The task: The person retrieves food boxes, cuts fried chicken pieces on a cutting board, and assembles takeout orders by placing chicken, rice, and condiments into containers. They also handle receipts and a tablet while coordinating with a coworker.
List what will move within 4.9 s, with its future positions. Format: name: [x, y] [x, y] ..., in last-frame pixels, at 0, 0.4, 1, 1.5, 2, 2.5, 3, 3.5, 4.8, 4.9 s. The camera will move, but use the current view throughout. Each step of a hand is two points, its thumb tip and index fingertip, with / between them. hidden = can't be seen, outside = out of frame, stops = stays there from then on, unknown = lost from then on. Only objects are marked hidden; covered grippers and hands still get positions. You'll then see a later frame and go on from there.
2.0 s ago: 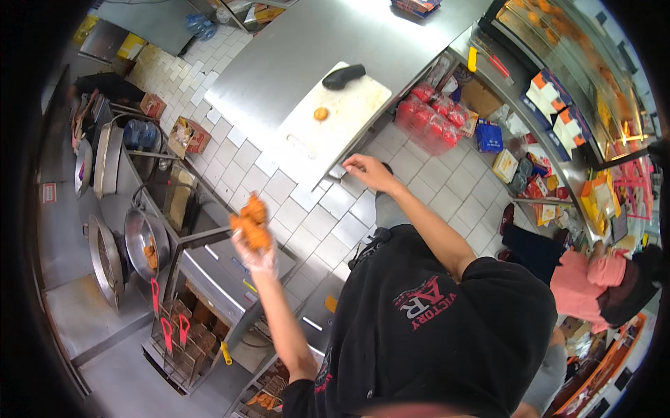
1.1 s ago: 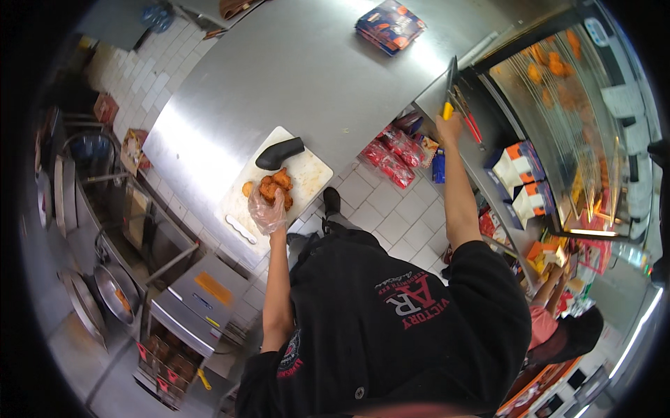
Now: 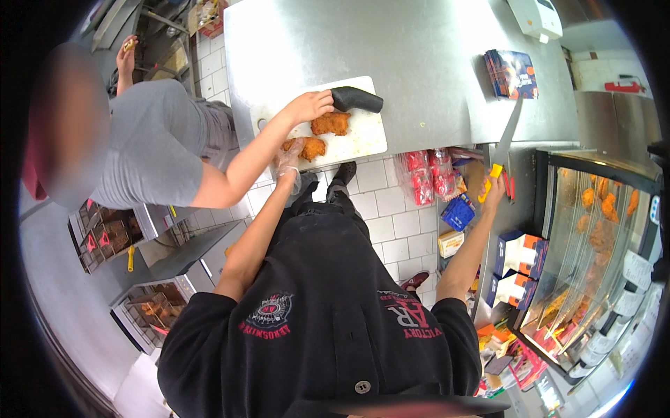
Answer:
yellow-handled knife: [504, 149] [510, 155] [503, 147] [424, 144] [400, 134] [370, 155] [338, 142] [340, 144] [354, 136] [352, 135]
fried chicken fillet: [331, 123] [331, 123] [331, 123] [331, 123] [331, 123] [334, 122] [343, 132] stops
black curved knife sharpener: [356, 99] [356, 99] [356, 99] [356, 99] [361, 98] [371, 92] stops
left hand: [302, 139]/[283, 136] [298, 137]/[283, 134] [288, 137]/[282, 130] [336, 102]/[328, 88] [351, 103]/[355, 78] [334, 118]/[332, 104] [330, 121]/[328, 113] [312, 123]/[339, 106] [316, 120]/[347, 99] [315, 118]/[345, 97]
right hand: [490, 175]/[489, 169] [498, 177]/[494, 170] [500, 160]/[493, 160] [408, 178]/[405, 183] [386, 170]/[386, 175] [370, 188]/[367, 191] [357, 170]/[360, 183] [355, 169]/[361, 184] [370, 159]/[379, 175] [370, 159]/[378, 175]

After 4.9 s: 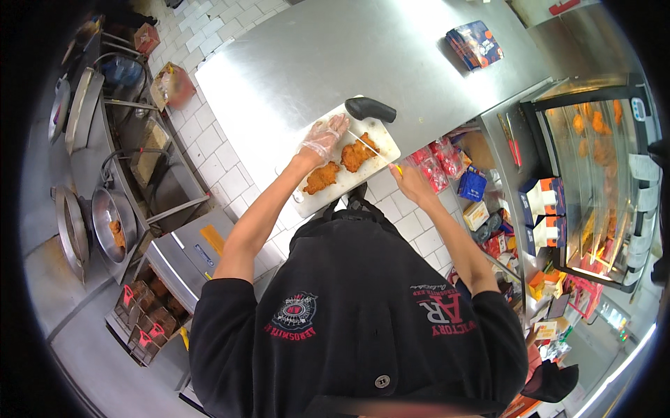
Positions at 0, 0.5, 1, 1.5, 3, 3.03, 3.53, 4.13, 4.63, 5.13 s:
yellow-handled knife: [376, 153] [365, 167] [361, 173] [335, 186] [342, 176] [341, 175] [320, 192] [315, 198] [315, 197] [372, 191]
left hand: [326, 149]/[346, 121] [319, 156]/[336, 132] [315, 162]/[333, 139] [293, 170]/[311, 147] [310, 158]/[328, 133] [309, 157]/[327, 133] [280, 183]/[294, 158] [277, 187]/[290, 161] [283, 188]/[291, 164] [317, 199]/[339, 171]
right hand: [390, 168]/[400, 179] [377, 178]/[389, 190] [375, 186]/[387, 197] [352, 201]/[362, 214] [354, 192]/[361, 204] [353, 192]/[360, 204] [338, 206]/[351, 215] [334, 212]/[347, 223] [334, 211]/[346, 219] [383, 221]/[379, 238]

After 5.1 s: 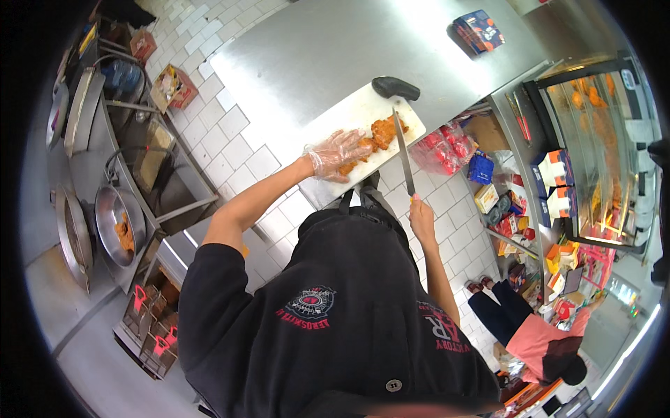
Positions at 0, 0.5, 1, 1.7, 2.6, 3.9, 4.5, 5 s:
yellow-handled knife: [405, 164] [419, 176] [398, 158] [351, 136] [358, 140] stops
fried chicken fillet: [354, 159] [360, 151] [356, 148] [319, 131] [549, 198] hidden hidden [537, 221]
fried chicken fillet: [386, 131] [386, 131] [386, 131] [386, 131] [386, 131] [373, 127] [383, 125] [543, 171]
left hand: [347, 178]/[370, 148] [356, 182]/[377, 154] [365, 156]/[369, 141] [302, 118]/[306, 116] [565, 194]/[565, 194] [391, 120]/[368, 119] [402, 122]/[385, 114] [543, 183]/[554, 176]
right hand: [416, 195]/[411, 214] [423, 204]/[415, 221] [410, 190]/[408, 208] [362, 174]/[373, 160] [539, 220]/[539, 222] [489, 148]/[486, 152] [511, 177]/[508, 181] [529, 237]/[522, 237]

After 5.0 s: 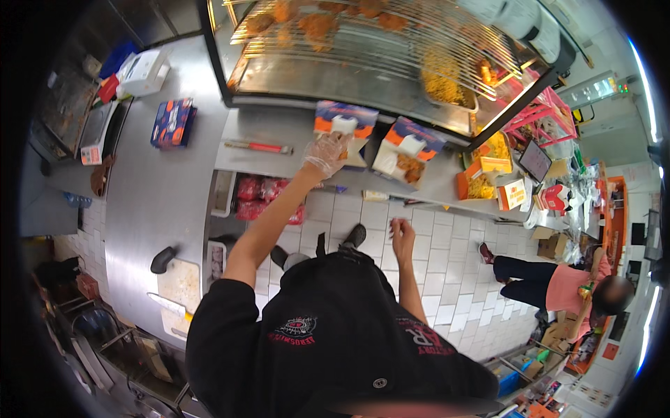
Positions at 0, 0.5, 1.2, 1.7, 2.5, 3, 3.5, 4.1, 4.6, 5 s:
fried chicken fillet: [335, 146] [346, 148] [375, 165] stops
small orange serving spoon: hidden hidden [490, 146] [476, 150] [495, 141] [489, 140] [488, 143] [470, 148] [482, 142] [466, 145]
blue and orange takeout box: [343, 131] [343, 131] [357, 149] [361, 157] stops
left hand: [342, 162]/[348, 137] [339, 154]/[343, 138] [332, 155]/[329, 142] [336, 155]/[327, 146] [305, 183]/[300, 182] [301, 198]/[295, 199] [312, 197]/[308, 197] [295, 190]/[292, 190] [297, 184]/[293, 184] [299, 183]/[294, 184]
right hand: [396, 219]/[392, 224] [430, 207]/[430, 207] [445, 170]/[448, 168] [479, 140]/[479, 137] [495, 150]/[494, 150] [488, 150]/[488, 150] [488, 151]/[487, 150] [472, 146]/[469, 149] [481, 146]/[482, 149] [474, 149]/[473, 152]

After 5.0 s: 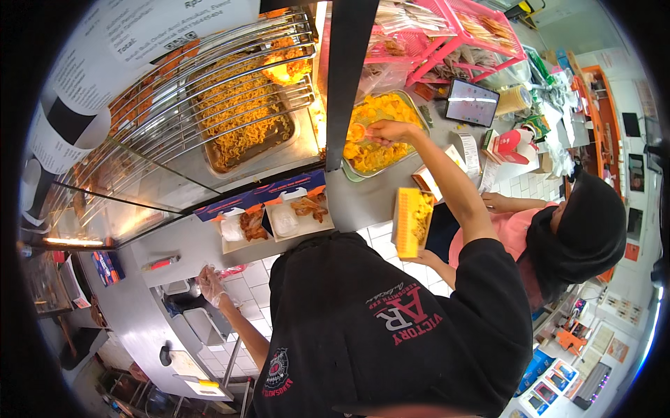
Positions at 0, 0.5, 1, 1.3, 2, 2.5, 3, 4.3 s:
small orange serving spoon: [358, 133] [393, 132] [390, 130] [393, 122] [385, 111] [380, 122] [338, 205] [316, 206]
left hand: [207, 268]/[206, 266] [203, 265]/[201, 263] [232, 231]/[230, 224] [228, 235]/[227, 230] [224, 242]/[223, 237] [223, 238]/[222, 232] [287, 217]/[289, 208] [282, 204]/[289, 199]
right hand: [367, 136]/[368, 141] [400, 124]/[402, 134] [398, 131]/[398, 139] [400, 129]/[397, 134] [379, 117]/[382, 119] [386, 125]/[383, 132] [353, 205]/[350, 217] [321, 211]/[329, 213]

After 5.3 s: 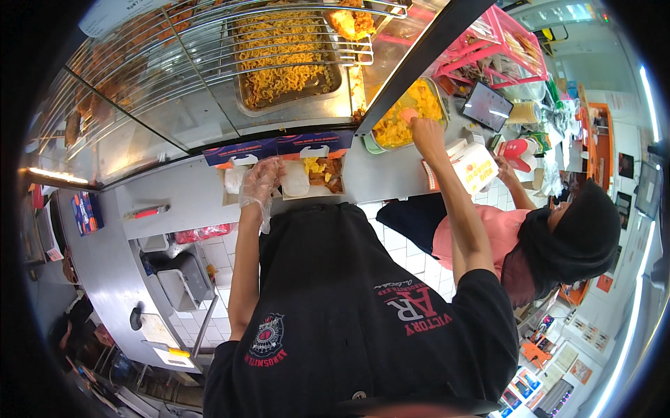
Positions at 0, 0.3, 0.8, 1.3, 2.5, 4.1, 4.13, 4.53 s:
small orange serving spoon: [408, 115] [414, 121] [387, 123] [387, 117] [378, 130] [266, 174] stops
blue and orange takeout box: [241, 170] [241, 169] [240, 168] [240, 167] [240, 168] [260, 163] stops
left hand: [273, 162]/[278, 161] [275, 164]/[278, 162] [271, 163]/[274, 162] [266, 160]/[269, 159] [267, 165]/[271, 163] [246, 177]/[250, 171] stops
right hand: [414, 126]/[415, 129] [404, 129]/[409, 136] [395, 120]/[391, 129] [393, 127]/[393, 128] [387, 127]/[388, 127] [273, 179]/[281, 183] [273, 180]/[280, 183] [271, 176]/[276, 178]

